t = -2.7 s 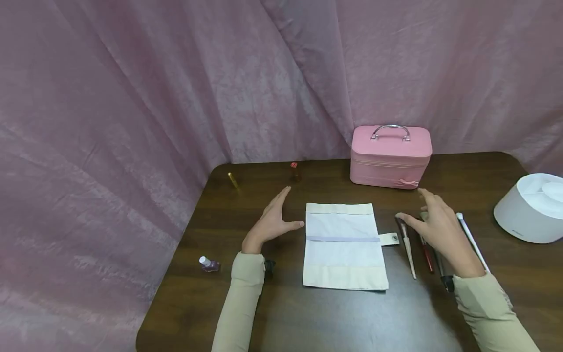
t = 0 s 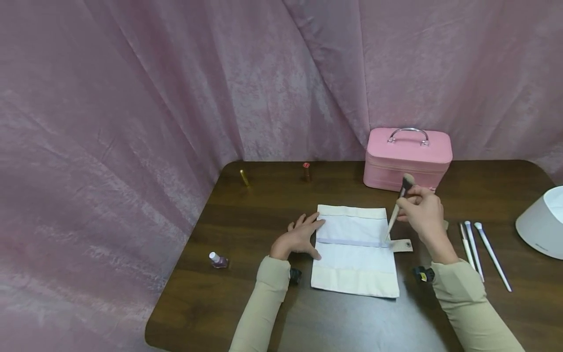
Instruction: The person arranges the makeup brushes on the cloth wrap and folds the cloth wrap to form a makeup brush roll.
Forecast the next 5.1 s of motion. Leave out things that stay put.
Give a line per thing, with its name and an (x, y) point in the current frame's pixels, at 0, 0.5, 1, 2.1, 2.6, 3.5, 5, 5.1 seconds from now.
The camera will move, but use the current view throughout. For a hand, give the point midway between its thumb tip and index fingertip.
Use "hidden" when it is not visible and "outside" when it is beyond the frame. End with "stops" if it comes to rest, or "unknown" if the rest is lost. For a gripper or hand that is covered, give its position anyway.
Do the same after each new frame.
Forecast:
beige-handled makeup brush: (398, 206) (375, 199) (353, 200) (331, 215) (327, 223) (324, 237) (325, 251) (325, 250)
right hand: (398, 196) (377, 190) (354, 190) (330, 204) (326, 208) (324, 225) (328, 233) (328, 233)

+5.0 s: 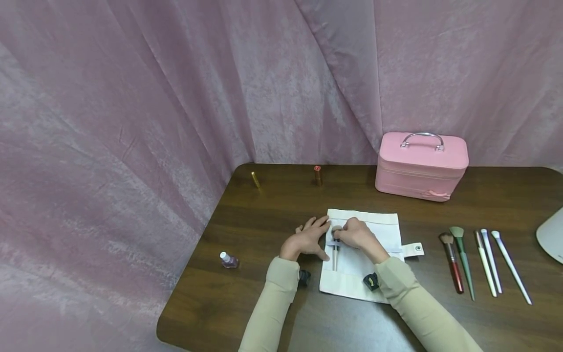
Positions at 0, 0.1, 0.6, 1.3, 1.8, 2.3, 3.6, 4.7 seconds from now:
red-handled makeup brush: (453, 263) (453, 263) (453, 263) (453, 263) (453, 263) hidden (451, 263) (431, 232)
right hand: (338, 237) (338, 237) (340, 226) (357, 217) (388, 216) (424, 223) (445, 252) (428, 216)

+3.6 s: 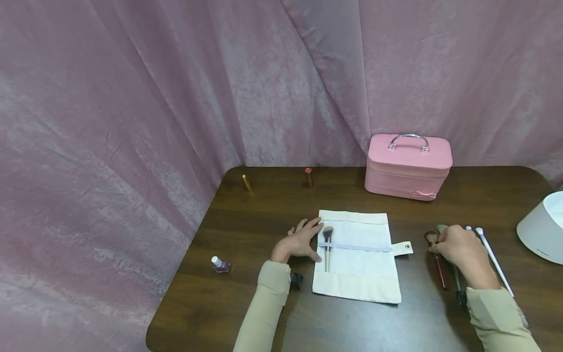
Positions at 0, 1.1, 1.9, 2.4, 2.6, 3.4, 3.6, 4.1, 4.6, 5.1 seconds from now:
red-handled makeup brush: (438, 260) (419, 231) (397, 211) (382, 208) (376, 207) (354, 212) (349, 217) (344, 223) (343, 231) (342, 238)
right hand: (432, 250) (416, 215) (398, 200) (384, 196) (378, 196) (355, 201) (349, 205) (341, 211) (341, 217) (340, 224)

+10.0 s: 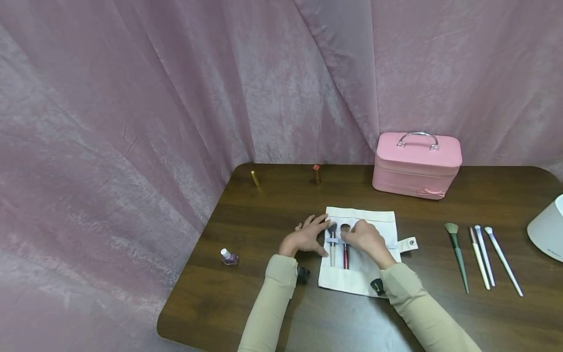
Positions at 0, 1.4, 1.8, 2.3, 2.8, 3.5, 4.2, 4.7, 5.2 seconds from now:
green makeup brush: (459, 257) (459, 257) (459, 257) (459, 257) (458, 255) (455, 255) (435, 233) (413, 217) (396, 209)
right hand: (346, 237) (393, 212) (420, 218) (446, 234) (451, 239) (450, 243) (429, 218) (411, 203) (398, 197)

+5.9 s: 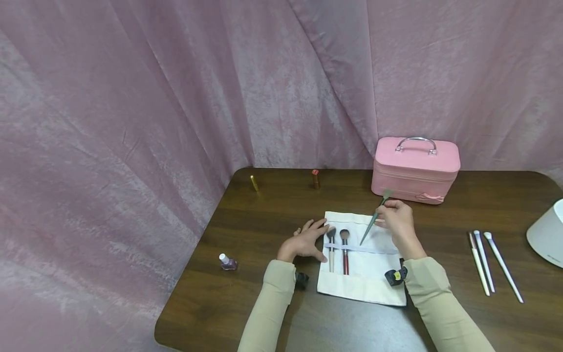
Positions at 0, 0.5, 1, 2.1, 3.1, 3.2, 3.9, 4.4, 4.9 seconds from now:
green makeup brush: (375, 217) (367, 223) (363, 229) (361, 248) (360, 257) stops
right hand: (377, 206) (367, 211) (361, 214) (358, 229) (360, 239) (360, 239) (377, 215) (413, 212) (450, 215)

